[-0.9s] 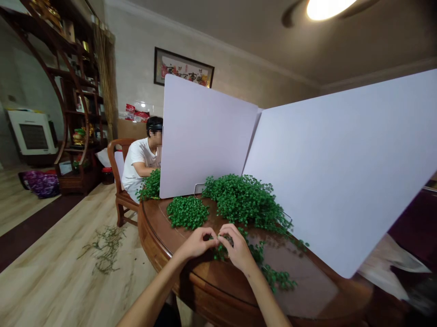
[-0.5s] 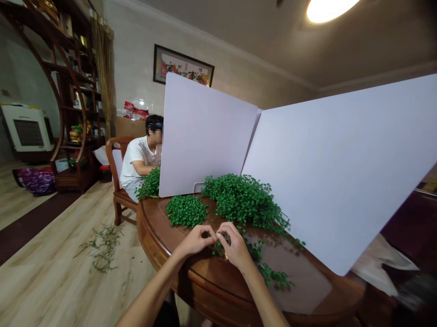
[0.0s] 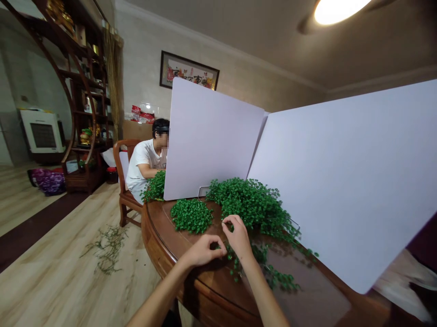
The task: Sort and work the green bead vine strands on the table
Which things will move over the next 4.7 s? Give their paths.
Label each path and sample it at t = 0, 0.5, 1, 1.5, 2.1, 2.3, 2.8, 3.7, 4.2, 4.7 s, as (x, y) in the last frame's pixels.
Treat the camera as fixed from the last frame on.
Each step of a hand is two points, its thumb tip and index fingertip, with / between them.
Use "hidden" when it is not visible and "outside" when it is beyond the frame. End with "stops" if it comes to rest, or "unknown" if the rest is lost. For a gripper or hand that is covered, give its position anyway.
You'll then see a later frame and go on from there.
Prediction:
left hand: (226, 253)/(227, 255) (224, 248)/(224, 250) (223, 246)/(220, 244) (226, 246)/(225, 245) (226, 242)/(226, 244) (227, 246)/(227, 249) (227, 247)/(228, 249) (222, 237)/(221, 239) (224, 243)/(225, 246) (223, 242)/(224, 244)
right hand: (224, 224)/(224, 224) (218, 214)/(215, 213) (225, 242)/(223, 242) (226, 242)/(224, 242) (225, 239)/(223, 240) (227, 238)/(224, 243) (226, 238)/(224, 240) (225, 242)/(222, 238) (226, 243)/(221, 239) (227, 245)/(223, 243)

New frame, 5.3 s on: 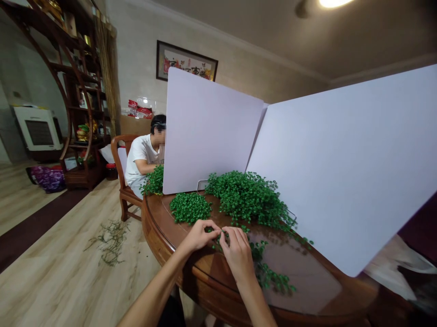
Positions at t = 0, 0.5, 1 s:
green bead vine strand: (257, 253) (255, 252) (248, 256)
right hand: (224, 233)/(221, 230) (216, 212)/(212, 210) (217, 215)/(211, 213)

